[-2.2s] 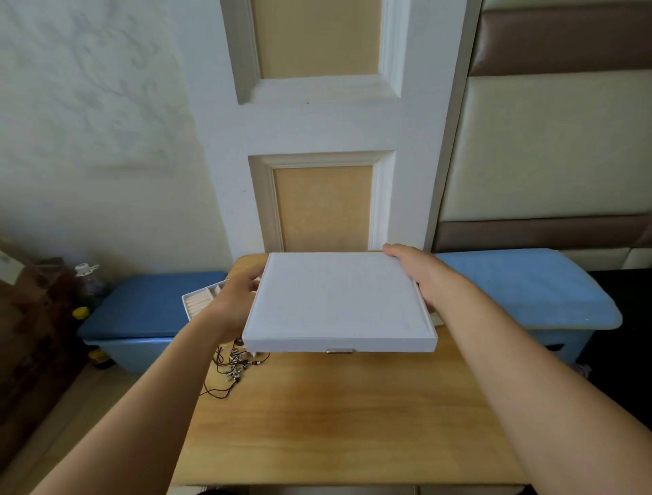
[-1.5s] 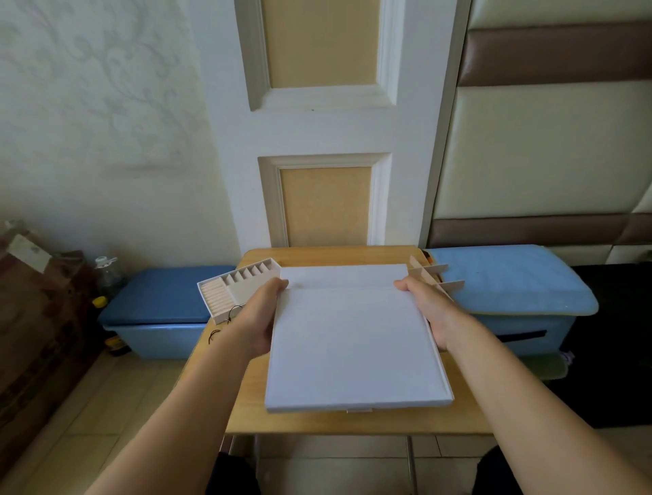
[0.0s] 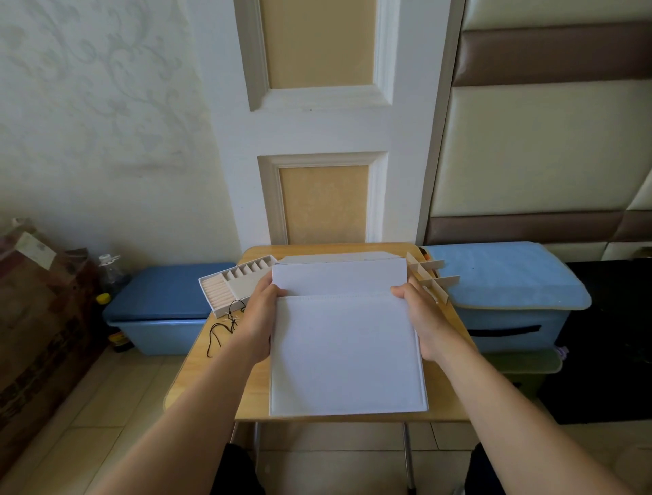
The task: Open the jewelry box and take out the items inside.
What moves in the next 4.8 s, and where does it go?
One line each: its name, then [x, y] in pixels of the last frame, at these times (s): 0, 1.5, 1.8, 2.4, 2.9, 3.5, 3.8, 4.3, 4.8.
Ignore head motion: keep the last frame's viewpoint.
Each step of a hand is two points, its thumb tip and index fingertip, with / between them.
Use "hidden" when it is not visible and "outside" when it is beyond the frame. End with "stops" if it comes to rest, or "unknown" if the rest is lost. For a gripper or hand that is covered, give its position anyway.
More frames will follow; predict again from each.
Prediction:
white jewelry box: [345, 332] [339, 306] [335, 314] [355, 307] [341, 245] [339, 237] [338, 245] [337, 255] [338, 259]
right hand: [391, 287]/[384, 277] [390, 247]/[386, 265] [404, 275]/[396, 278] [409, 245]/[408, 265] [387, 260]/[386, 258] [383, 249]/[382, 248] [378, 260]/[378, 257] [379, 269]/[377, 268] [393, 280]/[388, 287]

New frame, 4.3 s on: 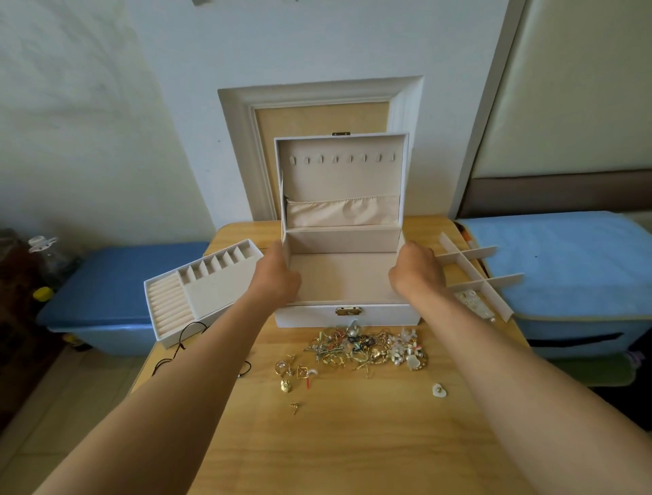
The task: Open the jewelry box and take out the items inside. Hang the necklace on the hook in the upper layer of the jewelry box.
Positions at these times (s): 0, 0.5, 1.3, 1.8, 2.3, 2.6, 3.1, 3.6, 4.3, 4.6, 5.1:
pile of mixed jewelry: [357, 350] [357, 350] [357, 347] [350, 350] [353, 389] [350, 418] [349, 449] [351, 458] [354, 485] [360, 486] [354, 486]
left hand: [288, 274]/[286, 251] [286, 310]/[293, 303] [348, 359]/[338, 324] [343, 365]/[354, 344] [348, 413]/[358, 388] [348, 445]/[358, 416] [353, 478]/[342, 420] [358, 489]/[356, 429] outside/[359, 455] outside/[362, 441] [276, 326]/[258, 288]
right hand: [406, 266]/[402, 264] [437, 300]/[427, 311] [370, 359]/[374, 327] [353, 365]/[352, 336] [358, 412]/[354, 385] [357, 448]/[356, 411] [370, 442]/[359, 405] [367, 462]/[353, 415] outside/[355, 452] outside/[355, 438] [419, 336]/[431, 294]

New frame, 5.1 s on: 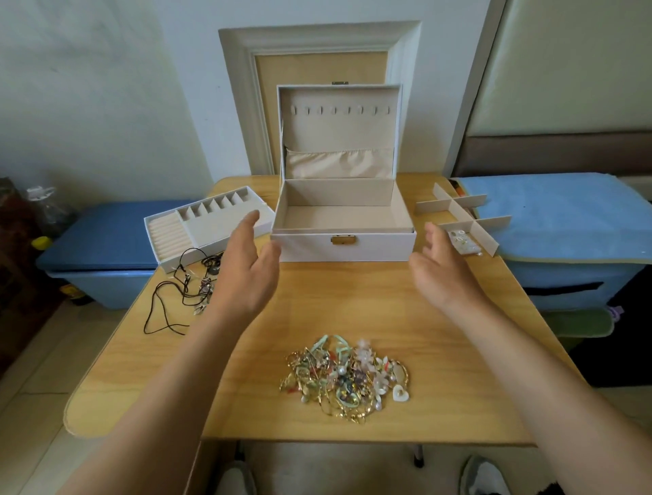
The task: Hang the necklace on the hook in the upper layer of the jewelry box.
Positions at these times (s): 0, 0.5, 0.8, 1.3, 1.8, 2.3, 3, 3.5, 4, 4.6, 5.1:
white jewelry box: [340, 192] [342, 195] [343, 212] [343, 236] [343, 240] stops
dark cord necklace with beads and pendant: [191, 274] [191, 274] [191, 274] [191, 274] [191, 274] [191, 274] [191, 274] [183, 283] [176, 262] [205, 247] [256, 228]
left hand: [274, 238]/[256, 207] [281, 245]/[275, 215] [268, 252]/[277, 255] [260, 287]/[260, 305] [264, 292]/[259, 311] [261, 290]/[258, 307] [154, 276]/[175, 260] [155, 294]/[172, 265] [164, 301]/[182, 284] [191, 275]/[205, 243] [217, 256]/[232, 246]
right hand: [408, 255]/[422, 222] [408, 250]/[400, 231] [425, 251]/[420, 258] [433, 283]/[436, 294] [435, 287]/[438, 299] [435, 288]/[440, 301] [263, 241]/[251, 245] [228, 270]/[217, 274] [197, 218]/[196, 221] [187, 146]/[181, 152] [239, 98]/[234, 97]

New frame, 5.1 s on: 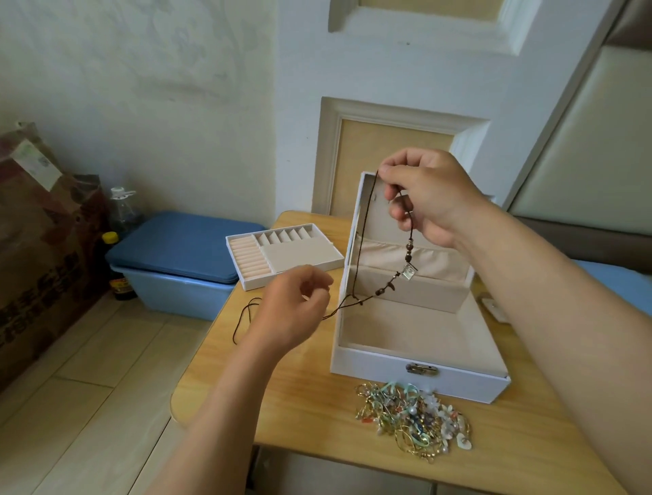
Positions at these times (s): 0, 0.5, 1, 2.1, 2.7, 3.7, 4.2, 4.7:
dark cord necklace with beads and pendant: [385, 278] [453, 281] [463, 263] [446, 252] [446, 265] [392, 246] [418, 242] [438, 258]
left hand: [321, 289]/[335, 282] [437, 274]/[439, 281] [424, 240]/[433, 259] [396, 259]/[407, 284] [431, 262]/[426, 249] [361, 251]/[375, 256] [377, 259]/[385, 281] [396, 281]/[394, 299]
right hand: [380, 174]/[381, 174] [436, 207]/[436, 207] [458, 272]/[445, 274] [464, 210]/[459, 222] [434, 216]/[439, 225] [475, 228]/[463, 226] [494, 190]/[470, 181] [497, 100]/[486, 92]

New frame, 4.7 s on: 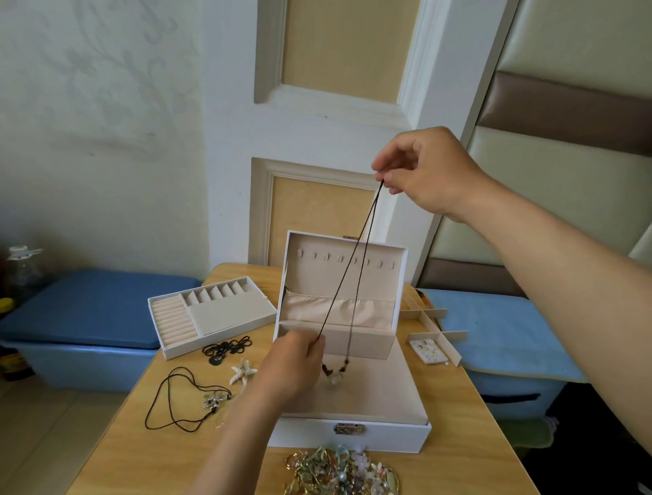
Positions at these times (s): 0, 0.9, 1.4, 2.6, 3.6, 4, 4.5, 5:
dark cord necklace with beads and pendant: [341, 322] [370, 299] [387, 296] [398, 269] [390, 316] [381, 341] [373, 321] [369, 301]
left hand: [321, 337]/[321, 355] [360, 330]/[363, 340] [362, 352]/[375, 344] [398, 305]/[387, 287] [406, 297]/[412, 308] [393, 305]/[401, 318] [387, 279]/[383, 297] [373, 253]/[370, 269]
right hand: [387, 176]/[376, 171] [420, 119]/[407, 114] [453, 100]/[435, 93] [454, 88]/[435, 75] [413, 263]/[396, 259] [394, 284]/[389, 295] [394, 267]/[390, 273] [394, 249]/[383, 251]

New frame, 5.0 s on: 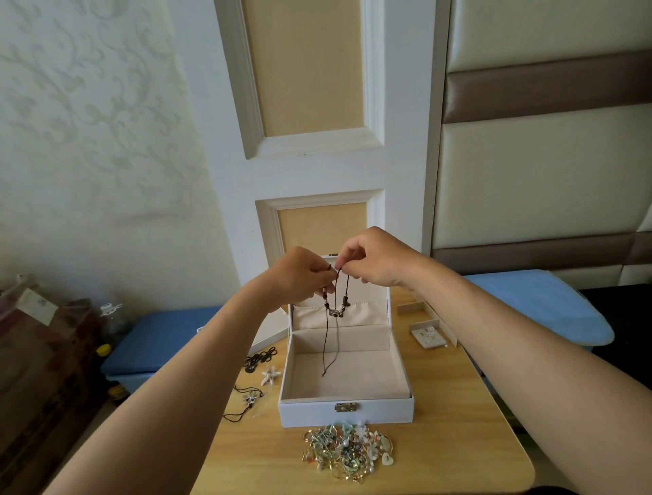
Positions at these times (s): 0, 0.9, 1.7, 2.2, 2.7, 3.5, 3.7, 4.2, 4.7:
dark cord necklace with beads and pendant: [334, 308] [337, 294] [341, 288] [340, 284] [314, 289] [311, 296] [318, 300] [328, 306] [340, 287]
left hand: [332, 272]/[334, 284] [336, 246]/[342, 258] [334, 244]/[341, 250] [335, 243]/[344, 250] [310, 252]/[316, 260] [304, 264]/[310, 274] [312, 272]/[317, 281] [326, 280]/[326, 293] [340, 263]/[335, 276]
right hand: [346, 266]/[337, 270] [340, 317]/[336, 306] [343, 315]/[331, 324] [339, 321]/[329, 329] [347, 315]/[337, 320] [334, 297]/[325, 299] [349, 303]/[343, 305] [353, 302]/[357, 305] [361, 307]/[359, 314]

